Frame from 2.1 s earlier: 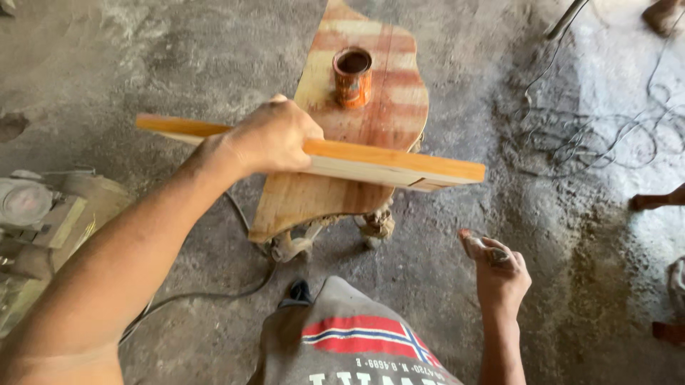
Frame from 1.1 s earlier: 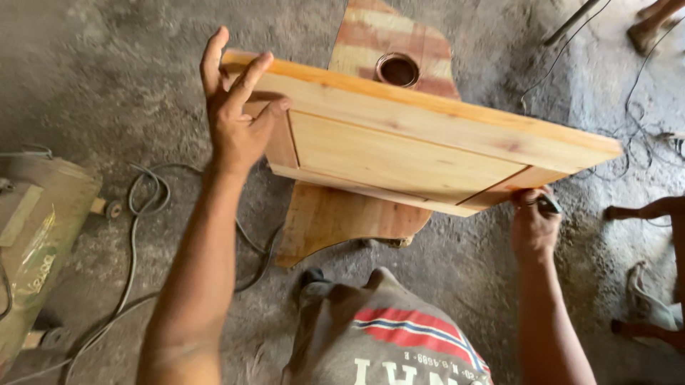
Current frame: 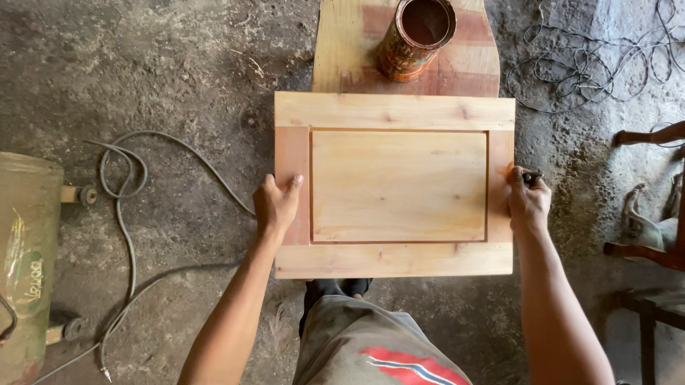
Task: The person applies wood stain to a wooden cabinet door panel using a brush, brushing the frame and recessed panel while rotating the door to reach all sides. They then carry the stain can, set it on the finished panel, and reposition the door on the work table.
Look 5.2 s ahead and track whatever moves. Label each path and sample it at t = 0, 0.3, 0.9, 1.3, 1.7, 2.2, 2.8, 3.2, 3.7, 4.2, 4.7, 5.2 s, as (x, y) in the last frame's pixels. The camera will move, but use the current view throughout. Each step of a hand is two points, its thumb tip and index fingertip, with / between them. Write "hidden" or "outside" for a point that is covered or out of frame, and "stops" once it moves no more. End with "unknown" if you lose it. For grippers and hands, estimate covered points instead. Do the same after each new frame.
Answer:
wooden cabinet door panel: (395, 185) (394, 181) (394, 184) (394, 180) (391, 180) (391, 182) (385, 182) (381, 173) (373, 166) (372, 168) (385, 169) (391, 173)
paintbrush: (529, 178) (533, 185) (539, 139) outside outside (515, 50) (508, 197) (472, 200) (530, 142) (515, 146) (515, 225) (411, 239)
left hand: (300, 177)/(283, 184) (295, 178)/(265, 162) (385, 166)/(371, 137) (383, 161)/(363, 133) (385, 161)/(360, 133) (384, 165)/(358, 135) (372, 163)/(353, 137) (361, 184)/(342, 153) (351, 213)/(333, 147) (351, 214)/(330, 152) (352, 204)/(338, 173) (339, 183)/(349, 135)
right hand: (516, 168)/(508, 175) (535, 182)/(530, 182) (553, 131)/(556, 126) outside outside (548, 43)/(538, 51) (516, 190)/(513, 188) (451, 205)/(448, 200) (519, 151)/(520, 145) (510, 152)/(507, 147) (504, 231)/(507, 222) (412, 242)/(413, 238)

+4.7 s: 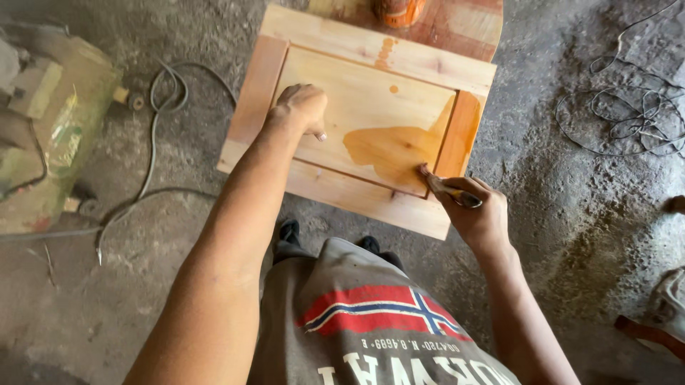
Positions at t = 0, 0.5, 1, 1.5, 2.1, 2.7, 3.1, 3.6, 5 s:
paintbrush: (447, 188) (346, 175) (278, 169) (333, 203) (416, 227) (374, 180) (474, 193) (469, 199) (494, 172)
left hand: (316, 141)/(314, 110) (314, 121)/(335, 79) (321, 120)/(340, 90) (329, 109)/(351, 77) (309, 144)/(339, 74) (309, 140)/(338, 75) (310, 140)/(338, 76) (310, 142)/(337, 75) (303, 140)/(329, 72)
right hand: (435, 192)/(440, 183) (346, 178)/(348, 175) (282, 182)/(283, 170) (330, 205)/(332, 199) (412, 220)/(404, 217) (374, 189)/(381, 196) (460, 187)/(466, 199) (465, 195)/(466, 198) (488, 178)/(490, 173)

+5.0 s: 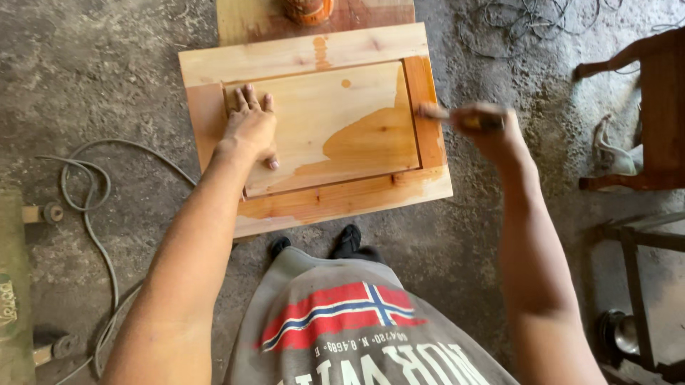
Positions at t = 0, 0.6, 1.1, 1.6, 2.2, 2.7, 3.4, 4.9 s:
wooden cabinet door panel: (319, 128) (317, 130) (313, 130) (321, 128) (309, 134) (309, 134) (309, 134) (281, 158)
paintbrush: (458, 117) (412, 213) (377, 220) (373, 229) (262, 221) (240, 245) (277, 241) (245, 300)
left hand: (272, 168)/(265, 92) (273, 166)/(268, 90) (283, 163)/(274, 85) (287, 165)/(277, 87) (190, 230)/(169, 214) (201, 270)/(192, 258) (235, 208)/(237, 226) (250, 208)/(235, 168)
right hand: (456, 124)/(456, 119) (408, 213)/(406, 209) (375, 210)/(370, 211) (367, 216)/(364, 212) (261, 223)/(243, 209) (240, 250)/(234, 248) (279, 242)/(280, 239) (251, 301)/(257, 291)

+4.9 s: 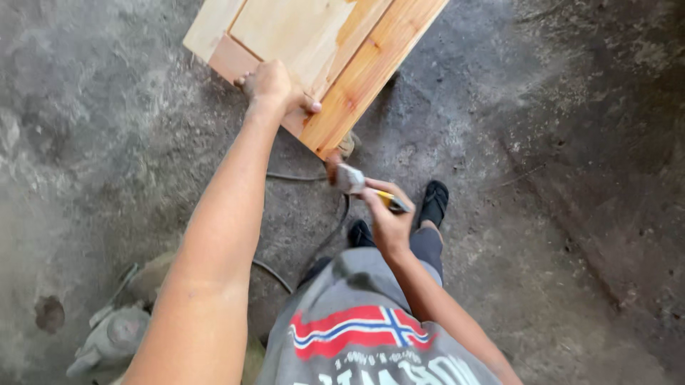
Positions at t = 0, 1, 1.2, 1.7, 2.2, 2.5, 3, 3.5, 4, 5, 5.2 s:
wooden cabinet door panel: (305, 27) (321, 8) (324, 2) outside outside stops
paintbrush: (366, 187) (443, 76) (386, 148) (441, 66) outside (481, 21) outside outside (473, 36) (466, 33) outside
left hand: (318, 111)/(283, 88) (320, 108)/(288, 83) (319, 109)/(288, 87) (320, 107)/(290, 91) (315, 115)/(254, 69) (315, 115)/(255, 72) (317, 116)/(259, 72) (318, 117)/(271, 86) (315, 117)/(258, 74) stops
right hand: (371, 184)/(371, 174) (434, 91)/(434, 87) (389, 151)/(388, 142) (439, 77)/(437, 72) (490, 6)/outside (484, 25)/(486, 20) outside outside (494, 16)/(492, 15) (469, 41)/(468, 38) outside

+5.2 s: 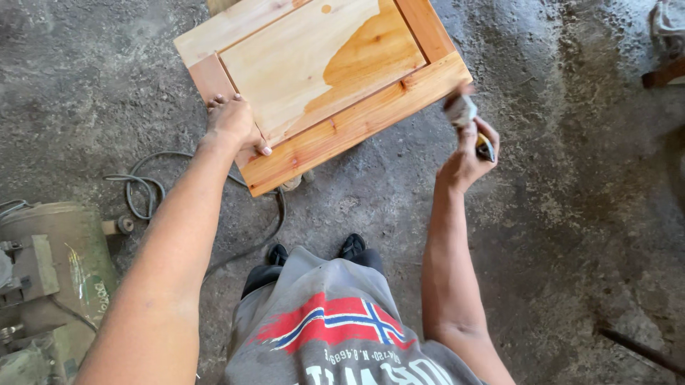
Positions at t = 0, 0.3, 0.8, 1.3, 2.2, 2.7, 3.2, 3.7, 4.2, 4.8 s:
wooden cabinet door panel: (320, 62) (320, 60) (316, 57) (307, 50) stops
paintbrush: (470, 123) (372, 157) (377, 156) outside outside outside (229, 57) (236, 96) (210, 45) (247, 75)
left hand: (266, 155)/(232, 94) (268, 157)/(231, 94) (278, 153)/(244, 112) (212, 223)/(179, 217) (262, 292)/(232, 307) (266, 212)/(236, 221) (291, 189)/(246, 207) (285, 190)/(236, 208) (254, 207)/(213, 221) (237, 224)/(208, 229)
right hand: (472, 121)/(475, 119) (375, 157)/(376, 151) (375, 157)/(377, 148) outside outside outside (222, 69)/(227, 67) (224, 99)/(226, 102) (202, 56)/(202, 61) (235, 91)/(257, 90)

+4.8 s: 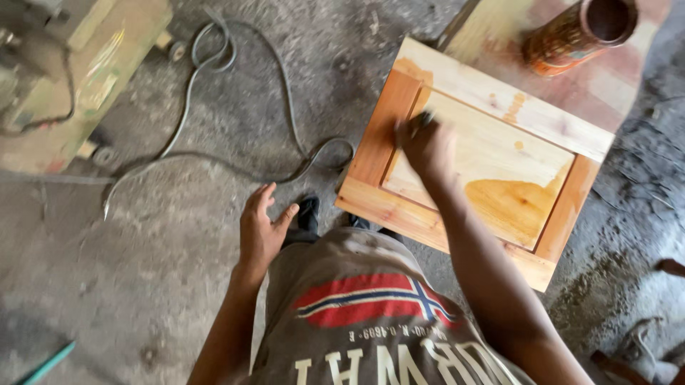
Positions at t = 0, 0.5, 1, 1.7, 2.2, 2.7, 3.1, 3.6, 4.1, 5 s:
paintbrush: (417, 123) (391, 185) (427, 205) (462, 200) (449, 75) (567, 126) (436, 60) (526, 105) (414, 50) (619, 133)
left hand: (295, 204)/(271, 182) (296, 189)/(284, 164) (327, 202)/(320, 170) (364, 192)/(352, 151) (376, 198)/(363, 145) (373, 196)/(367, 140) (369, 200)/(366, 145) (372, 199)/(369, 143) (365, 199)/(365, 146) (359, 194)/(359, 145)
right hand: (398, 122)/(410, 137) (382, 180)/(386, 184) (414, 204)/(421, 202) (468, 204)/(457, 196) (447, 69)/(452, 71) (570, 118)/(571, 123) (428, 47)/(433, 56) (532, 93)/(532, 95) (403, 42)/(410, 55) (620, 120)/(618, 128)

